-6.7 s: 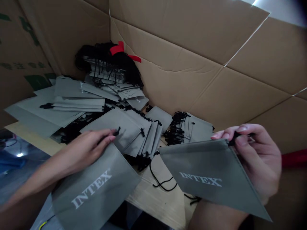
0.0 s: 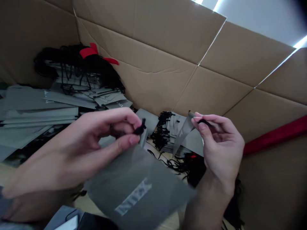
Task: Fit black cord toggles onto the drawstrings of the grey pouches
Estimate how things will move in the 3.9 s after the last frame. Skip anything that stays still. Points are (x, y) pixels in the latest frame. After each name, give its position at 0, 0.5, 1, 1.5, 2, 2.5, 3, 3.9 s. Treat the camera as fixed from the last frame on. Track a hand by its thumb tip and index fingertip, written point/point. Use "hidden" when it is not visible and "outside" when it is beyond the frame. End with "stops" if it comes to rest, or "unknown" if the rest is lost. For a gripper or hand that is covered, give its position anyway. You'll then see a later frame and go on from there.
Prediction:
grey INTEX drawstring pouch: (139, 188) (133, 181) (136, 194) (137, 194) (137, 194) (137, 194) (138, 188) (134, 165)
grey INTEX drawstring pouch: (184, 134) (177, 146) (171, 175) (174, 176) (174, 177) (174, 177) (175, 170) (187, 146)
left hand: (142, 137)/(137, 133) (160, 138)/(152, 152) (157, 139)/(146, 151) (150, 140)/(148, 152) (149, 140)/(152, 152) (148, 141)/(151, 152) (151, 136)/(148, 147) (148, 127)/(141, 140)
right hand: (198, 121)/(203, 120) (184, 135)/(177, 138) (175, 142)/(181, 152) (176, 145)/(179, 157) (176, 145)/(178, 156) (175, 145)/(179, 156) (191, 139)/(193, 141) (196, 119)/(199, 121)

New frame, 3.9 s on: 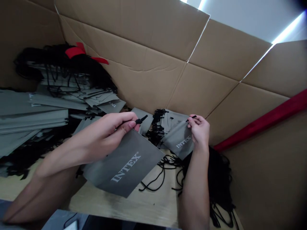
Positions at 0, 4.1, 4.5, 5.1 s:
grey INTEX drawstring pouch: (125, 161) (138, 139) (154, 180) (154, 169)
grey INTEX drawstring pouch: (180, 141) (153, 168) stops
left hand: (138, 123)/(132, 136) (117, 118)/(111, 117) (160, 152)/(165, 143) (154, 135)/(159, 133)
right hand: (187, 114)/(190, 116) (170, 123)/(173, 122) (158, 149)/(182, 136) (164, 136)/(160, 136)

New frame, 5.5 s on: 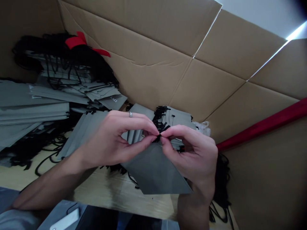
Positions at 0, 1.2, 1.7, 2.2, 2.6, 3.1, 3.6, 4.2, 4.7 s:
grey INTEX drawstring pouch: (156, 169) (158, 177) (162, 186) (168, 185) (159, 186) (163, 185) (158, 185) (163, 175) (165, 175)
left hand: (156, 136)/(160, 138) (150, 141)/(152, 146) (152, 139)/(156, 141) (153, 142)/(154, 145) (155, 140)/(158, 141) (152, 144)/(153, 148) (154, 139)/(157, 141) (154, 144)/(158, 142) (156, 140)/(157, 146)
right hand: (165, 137)/(162, 139) (162, 145)/(158, 143) (163, 141)/(158, 139) (164, 143)/(160, 145) (167, 138)/(163, 141) (165, 142)/(162, 146) (168, 139)/(162, 141) (169, 138)/(164, 142) (166, 142)/(165, 142)

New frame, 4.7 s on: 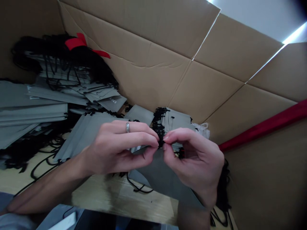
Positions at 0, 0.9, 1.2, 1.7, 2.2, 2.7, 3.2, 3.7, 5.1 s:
grey INTEX drawstring pouch: (164, 179) (162, 179) (163, 178) (163, 179) (163, 187) (146, 190) (148, 191) (135, 193) (141, 182)
left hand: (155, 143)/(156, 150) (154, 144)/(160, 145) (157, 139)/(158, 144) (154, 142)/(159, 142) (155, 141)/(156, 149) (163, 146)/(165, 149) (162, 147)/(162, 154) (157, 151)/(158, 161) (157, 146)/(156, 157)
right hand: (166, 144)/(165, 145) (167, 139)/(166, 138) (168, 140)/(167, 140) (167, 142)/(165, 142) (168, 146)/(166, 147) (170, 146)/(176, 127) (169, 145)/(175, 140) (161, 161)/(164, 155) (164, 154)/(169, 139)

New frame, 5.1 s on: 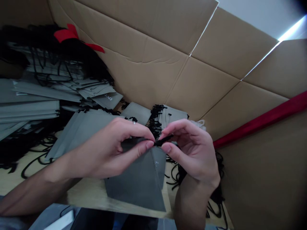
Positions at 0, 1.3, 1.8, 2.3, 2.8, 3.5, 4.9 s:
grey INTEX drawstring pouch: (135, 179) (155, 173) (160, 186) (155, 185) (158, 175) stops
left hand: (151, 142)/(151, 153) (150, 136)/(152, 144) (158, 138)/(160, 141) (156, 130)/(156, 137) (154, 134)/(158, 135) (149, 138)/(155, 140) (153, 141)/(154, 142)
right hand: (158, 150)/(163, 135) (153, 145)/(163, 129) (156, 137)/(162, 127) (161, 134)/(162, 134) (164, 134)/(162, 137) (164, 138)/(157, 141) (164, 137)/(162, 138)

